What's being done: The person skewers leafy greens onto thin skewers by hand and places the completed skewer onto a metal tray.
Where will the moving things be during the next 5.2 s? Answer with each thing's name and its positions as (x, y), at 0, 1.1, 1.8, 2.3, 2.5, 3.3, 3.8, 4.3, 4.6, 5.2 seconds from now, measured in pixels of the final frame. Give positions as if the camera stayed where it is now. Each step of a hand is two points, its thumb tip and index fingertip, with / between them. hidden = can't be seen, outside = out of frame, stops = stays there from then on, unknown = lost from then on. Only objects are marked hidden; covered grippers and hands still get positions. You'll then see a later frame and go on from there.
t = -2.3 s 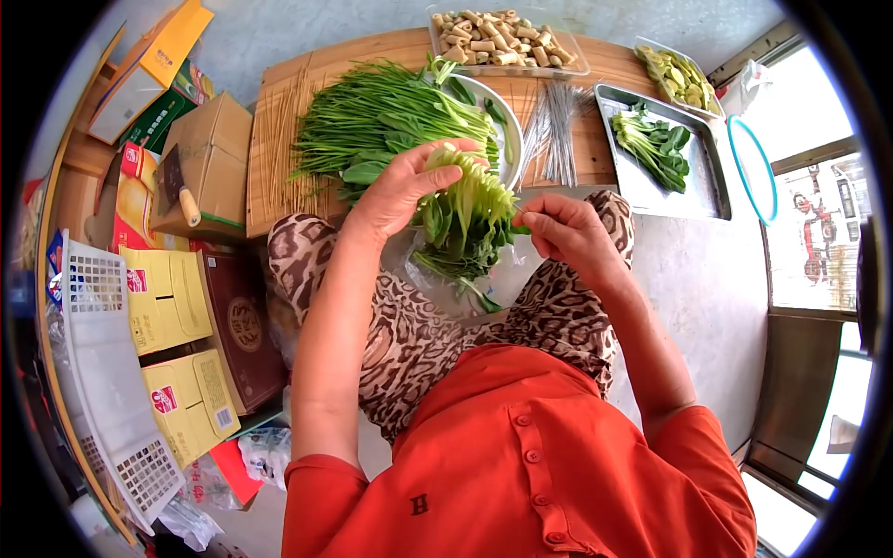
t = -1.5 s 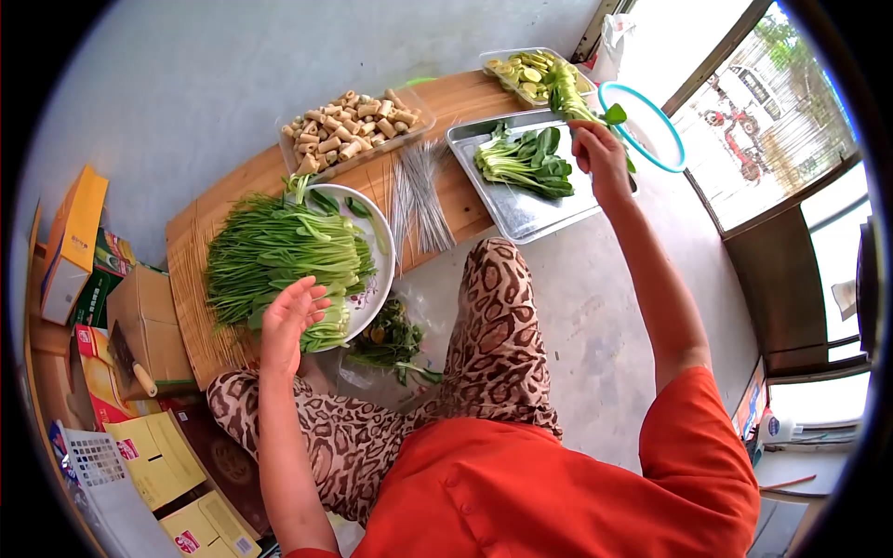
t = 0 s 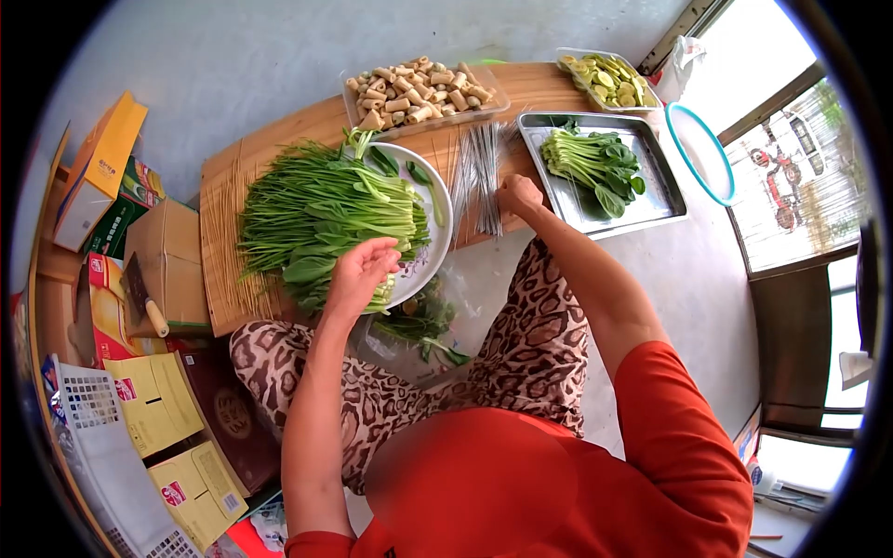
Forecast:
thin metal skewer: hidden (448, 294) (467, 226) (469, 215) (470, 217) (479, 219) (474, 222) (465, 225) (460, 227) (470, 259)
small bunch of leafy greens: hidden hidden hidden hidden hidden hidden (280, 212) (332, 236) (318, 276) (319, 291)
left hand: (393, 253)/(394, 242) (438, 317)/(440, 327) (415, 349)/(421, 352) (377, 260)/(373, 248) (373, 264)/(375, 248) (364, 250)/(366, 239) (261, 171)/(266, 156) (346, 230)/(336, 228) (359, 271)/(350, 256) (322, 263)/(326, 250)
right hand: (501, 195)/(504, 199) (445, 275)/(448, 273) (458, 172)/(449, 180) (460, 165)/(448, 172) (460, 161)/(448, 169) (470, 170)/(460, 178) (462, 176)/(452, 184) unknown

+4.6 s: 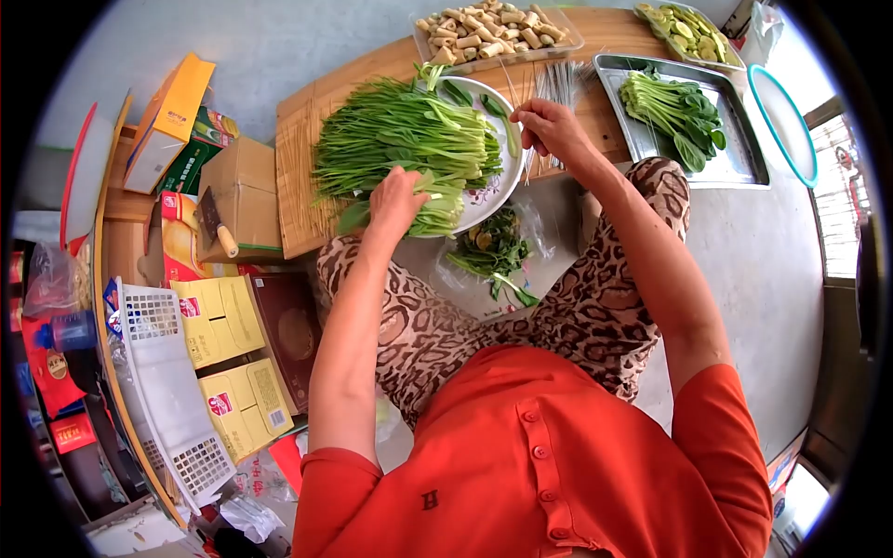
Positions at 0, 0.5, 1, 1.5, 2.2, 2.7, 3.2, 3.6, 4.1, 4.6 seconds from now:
thin metal skewer: (526, 153) (525, 177) (501, 240) (503, 243) (499, 243) (501, 243) (502, 242) (496, 228) (507, 226) (506, 224)
small bunch of leafy greens: (384, 198) (372, 204) (405, 223) (412, 225) (411, 226) (411, 226) (412, 227) (430, 231) (445, 226) (447, 228)
left hand: (426, 195)/(418, 180) (375, 175)/(382, 166) (373, 192)/(387, 184) (381, 190)/(397, 185) (380, 193)/(396, 186) (382, 194)/(397, 186) (384, 195)/(397, 188) (431, 199)/(441, 192) (455, 207)/(464, 213) (445, 210)/(442, 204)
right hand: (518, 113)/(511, 121) (481, 130)/(468, 138) (447, 209)/(436, 217) (451, 213)/(440, 221) (450, 214)/(440, 223) (452, 215)/(441, 223) (452, 216)/(442, 223) (454, 196)/(450, 206) (457, 194)/(460, 197) (459, 186)/(464, 194)

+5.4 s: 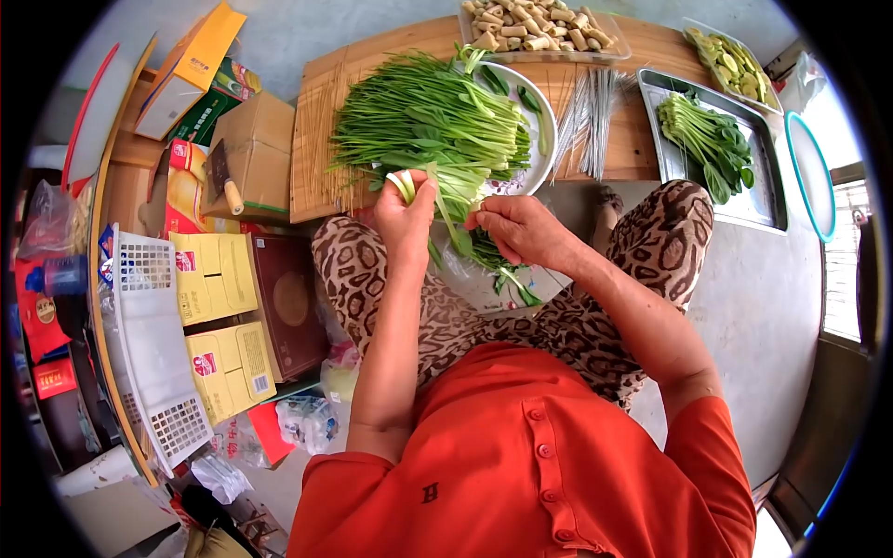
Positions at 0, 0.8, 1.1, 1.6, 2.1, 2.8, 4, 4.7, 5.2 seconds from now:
thin metal skewer: (519, 247) (533, 235) (536, 237) (513, 253) (517, 250) (524, 243) (516, 248) (520, 247) (537, 240)
small bunch of leafy greens: (440, 213) (464, 212) (466, 211) (433, 218) (437, 219) (455, 223) (443, 222) (465, 212) (476, 242)
left hand: (431, 181)/(426, 180) (460, 190)/(461, 190) (476, 199)/(475, 197) (424, 186)/(415, 183) (430, 185)/(422, 184) (450, 188)/(448, 175) (412, 178)/(444, 173) (450, 189)/(473, 192) (478, 200)/(486, 203)
right hand: (482, 217)/(477, 234) (485, 193)/(483, 202) (488, 188)/(487, 196) (480, 222)/(473, 240) (485, 219)/(477, 238) (490, 198)/(479, 214) (478, 215)/(467, 233) (483, 210)/(474, 228) (495, 211)/(491, 226)

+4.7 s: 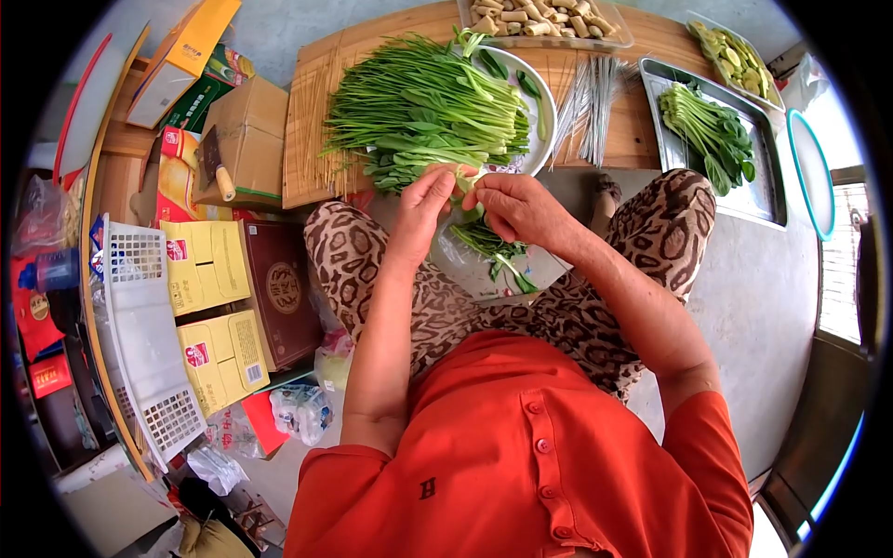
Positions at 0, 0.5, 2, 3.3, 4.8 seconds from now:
thin metal skewer: (519, 232) (536, 225) hidden (602, 130) (600, 130)
small bunch of leafy greens: (462, 195) (473, 226) hidden (582, 103) (582, 106)
small bunch of leafy greens: hidden hidden hidden (431, 58) (456, 99)
left hand: (447, 171)/(470, 175) (476, 183)/(484, 186) (473, 126)/(475, 114) (452, 51)/(451, 45) (456, 106)/(451, 98)

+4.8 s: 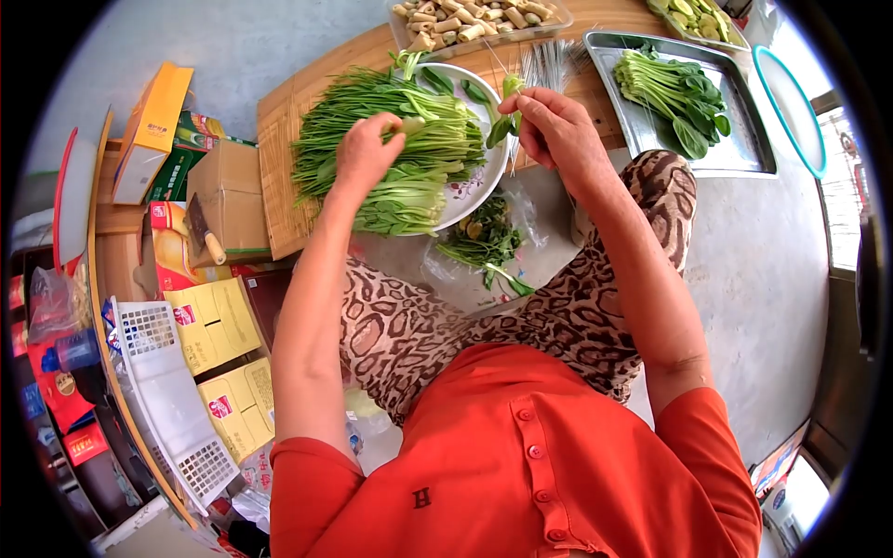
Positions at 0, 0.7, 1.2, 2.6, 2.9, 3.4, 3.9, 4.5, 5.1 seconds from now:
thin metal skewer: (533, 131) (529, 134) (520, 186) (504, 233) (490, 229) stops
small bunch of leafy greens: (508, 112) (501, 112) (480, 127) (446, 199) (439, 224) (432, 224) stops
small bunch of leafy greens: (399, 130) (334, 125) (454, 205) (428, 216) (406, 221) (397, 225) (392, 222) stops
left hand: (400, 137)/(394, 130) (301, 93)/(309, 81) (452, 164)/(461, 157) (415, 187)/(417, 168) (371, 186)/(391, 173) stops
right hand: (524, 98)/(504, 113) (516, 101)/(497, 119) (468, 154)/(477, 149) (456, 174)/(441, 192) (450, 198)/(438, 217) (448, 212)/(440, 232) stops

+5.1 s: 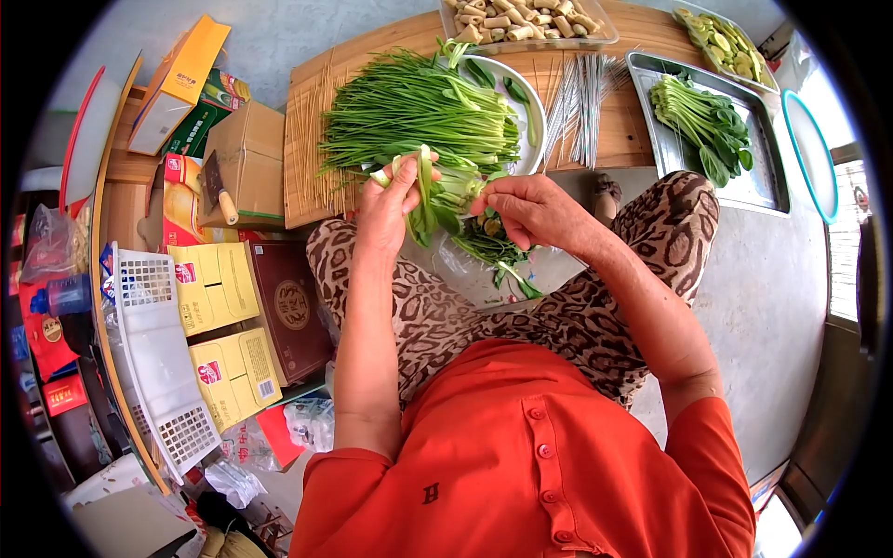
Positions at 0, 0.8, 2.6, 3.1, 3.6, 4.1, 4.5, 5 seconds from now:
small bunch of leafy greens: (424, 199) (431, 202) (432, 208) (448, 209) (420, 209) (425, 215) (435, 215) (435, 216)
left hand: (410, 158)/(430, 156) (428, 168)/(444, 165) (431, 182)/(458, 174) (446, 188)/(457, 168) (403, 182)/(402, 162) (418, 177)/(427, 162) (429, 177)/(442, 162) (430, 178)/(444, 164)

